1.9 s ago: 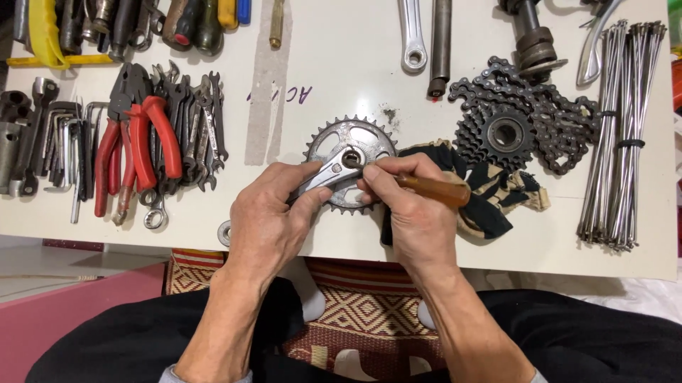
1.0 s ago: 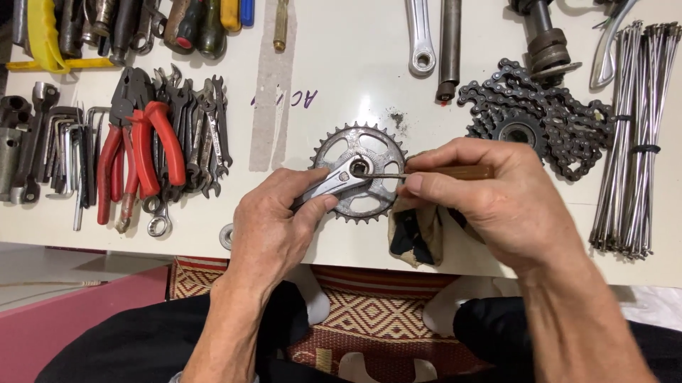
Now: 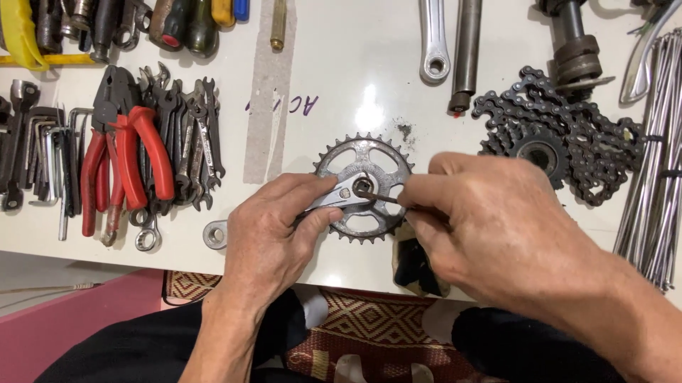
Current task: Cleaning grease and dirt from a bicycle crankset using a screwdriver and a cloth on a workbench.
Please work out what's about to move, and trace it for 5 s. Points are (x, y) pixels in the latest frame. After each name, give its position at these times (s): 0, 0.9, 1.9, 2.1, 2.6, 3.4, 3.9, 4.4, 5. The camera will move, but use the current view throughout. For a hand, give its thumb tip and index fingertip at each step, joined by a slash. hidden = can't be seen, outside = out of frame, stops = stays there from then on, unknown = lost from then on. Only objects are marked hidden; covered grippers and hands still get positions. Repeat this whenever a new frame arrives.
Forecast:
amber-handled screwdriver: (410, 205) (417, 203) (407, 222) (403, 224) (394, 211) (406, 210) (410, 205) (401, 221) (401, 209)
left hand: (342, 211)/(335, 179) (341, 211)/(332, 179) (335, 211)/(329, 180) (337, 212)/(328, 181) (343, 218)/(332, 190) stops
right hand: (415, 213)/(408, 209) (409, 219)/(399, 208) (398, 231)/(399, 229) (392, 229)/(392, 222) (416, 237)/(407, 233) (400, 224)/(401, 210) (409, 225)/(397, 211) (392, 229)/(391, 211) (401, 219)/(392, 208)

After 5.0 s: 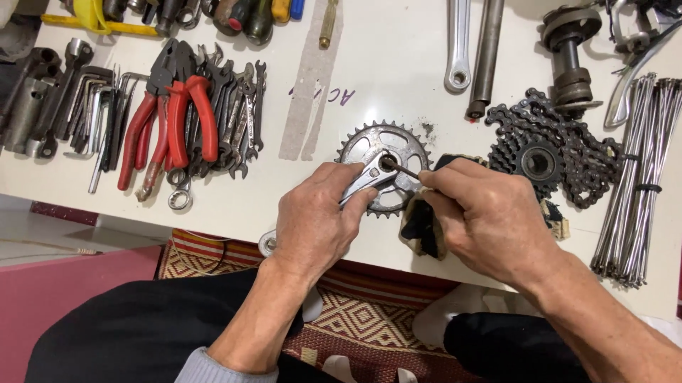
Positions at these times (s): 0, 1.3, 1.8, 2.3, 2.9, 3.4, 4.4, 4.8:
silver crank arm with chainring: (382, 168) (446, 123) (378, 112) (337, 138) (340, 150) (341, 158) stops
amber-handled screwdriver: (428, 183) (520, 137) (545, 105) (441, 172) (426, 174) (426, 178) (391, 180) (377, 188)
black and beige cloth: (439, 218) (471, 193) (473, 193) (433, 181) (427, 217) stops
left hand: (372, 191)/(362, 167) (421, 134)/(411, 126) (365, 147)/(347, 112) (335, 171)/(315, 147) (336, 179)/(317, 150) (329, 179)/(322, 176) (332, 183)/(332, 189) (331, 190)/(331, 186)
right hand: (428, 191)/(420, 182) (501, 148)/(502, 117) (546, 120)/(539, 100) (425, 187)/(447, 163) (422, 185)/(418, 160) (448, 193)/(410, 157) (367, 183)/(358, 173) (358, 187)/(348, 175)

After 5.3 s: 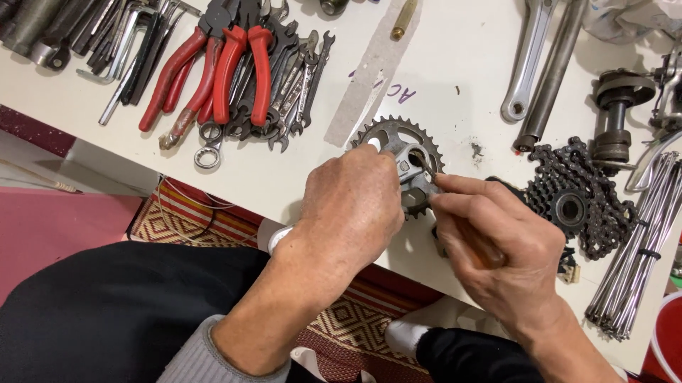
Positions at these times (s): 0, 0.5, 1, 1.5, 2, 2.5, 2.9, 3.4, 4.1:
silver crank arm with chainring: (407, 164) (407, 167) (410, 170) (404, 169) (404, 172) (409, 175) (408, 176) (412, 172) (416, 177)
amber-handled screwdriver: (460, 221) (463, 217) (469, 210) (449, 223) (486, 200) (497, 201) (492, 187) (489, 210) (482, 212)
left hand: (383, 193)/(381, 191) (393, 185)/(382, 190) (391, 188)/(384, 193) (392, 190)/(380, 188) (392, 196)/(386, 165) (401, 199)/(387, 181) (397, 199)/(382, 193) (403, 195)/(390, 180) (400, 200)/(392, 174)
right hand: (437, 210)/(432, 204) (438, 214)/(436, 212) (435, 195)/(437, 191) (431, 213)/(426, 216) (453, 195)/(459, 180) (470, 183)/(477, 182) (459, 184)/(470, 179) (458, 190)/(460, 185) (450, 194)/(457, 190)

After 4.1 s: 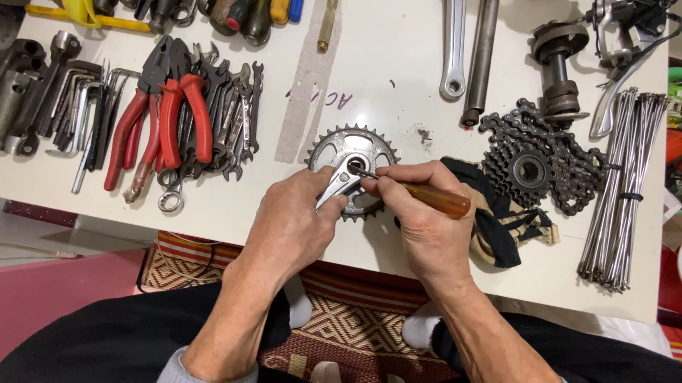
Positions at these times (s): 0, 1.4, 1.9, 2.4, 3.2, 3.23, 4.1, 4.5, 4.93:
silver crank arm with chainring: (351, 171) (370, 166) (370, 165) (368, 165) (364, 165) (364, 165) (361, 167) stops
amber-handled screwdriver: (412, 190) (447, 142) (454, 144) (454, 143) (452, 150) (450, 151) (441, 167) (449, 159) (389, 223)
left hand: (336, 197)/(331, 174) (336, 212)/(356, 158) (333, 214)/(354, 161) (336, 208)/(352, 159) (342, 202)/(346, 158) (342, 202)/(347, 159) (350, 202)/(344, 158) (354, 204)/(348, 158) (352, 198)/(343, 163)
right hand: (378, 181)/(385, 176) (412, 163)/(426, 146) (431, 156)/(446, 133) (424, 151)/(440, 135) (416, 153)/(435, 145) (417, 155)/(432, 149) (414, 165)/(431, 168) (418, 164)/(433, 158) (381, 203)/(384, 213)

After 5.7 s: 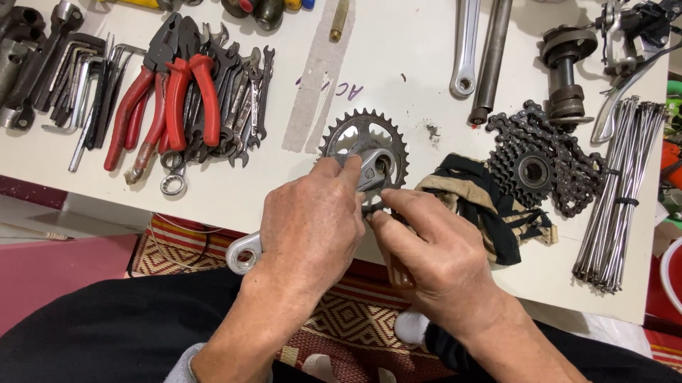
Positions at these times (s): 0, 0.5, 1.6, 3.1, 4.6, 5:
silver crank arm with chainring: (371, 165) (369, 166) (365, 167) (365, 169) (434, 127) (388, 110)
amber-handled screwdriver: (392, 243) (405, 234) (417, 203) (429, 184) (508, 161) (547, 146)
left hand: (361, 195)/(354, 156) (359, 196)/(351, 157) (354, 189)/(346, 167) (353, 193)/(348, 161) (419, 141)/(407, 145) (370, 134)/(370, 128)
right hand: (382, 217)/(382, 217) (395, 217)/(381, 227) (416, 208)/(406, 194) (421, 194)/(411, 175) (493, 172)/(504, 155) (538, 152)/(546, 133)

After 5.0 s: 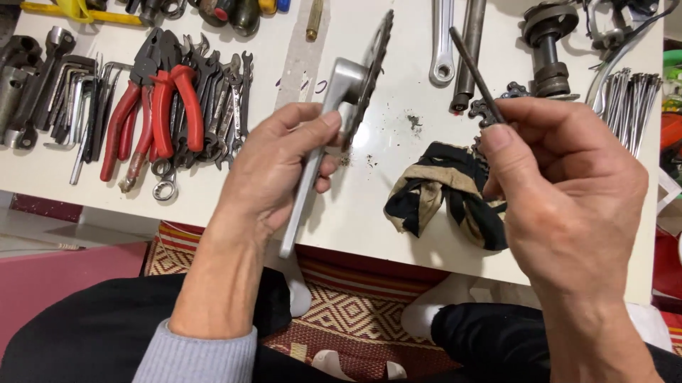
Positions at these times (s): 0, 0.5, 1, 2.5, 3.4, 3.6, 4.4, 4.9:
silver crank arm with chainring: (350, 98) (330, 109) (327, 109) (262, 73) (333, 136) (339, 140) (338, 152) (343, 146)
amber-handled screwdriver: (499, 119) (465, 143) (457, 178) hidden (451, 169) (416, 174) (388, 179) (422, 162)
black and beige cloth: (445, 197) (445, 197) (436, 189) (338, 137) (411, 200) stops
left hand: (333, 123)/(336, 118) (325, 162)/(312, 129) (320, 165)/(303, 125) (268, 135)/(247, 95) (333, 171)/(318, 144) (335, 175)/(326, 150) (333, 181)/(327, 165) (331, 185)/(316, 163)
right hand: (490, 126)/(498, 107) (451, 154)/(456, 140) (428, 198)/(462, 186) (343, 130)/(361, 125) (458, 181)/(451, 160) (409, 185)/(409, 163) (373, 180)/(370, 169) (410, 165)/(407, 147)

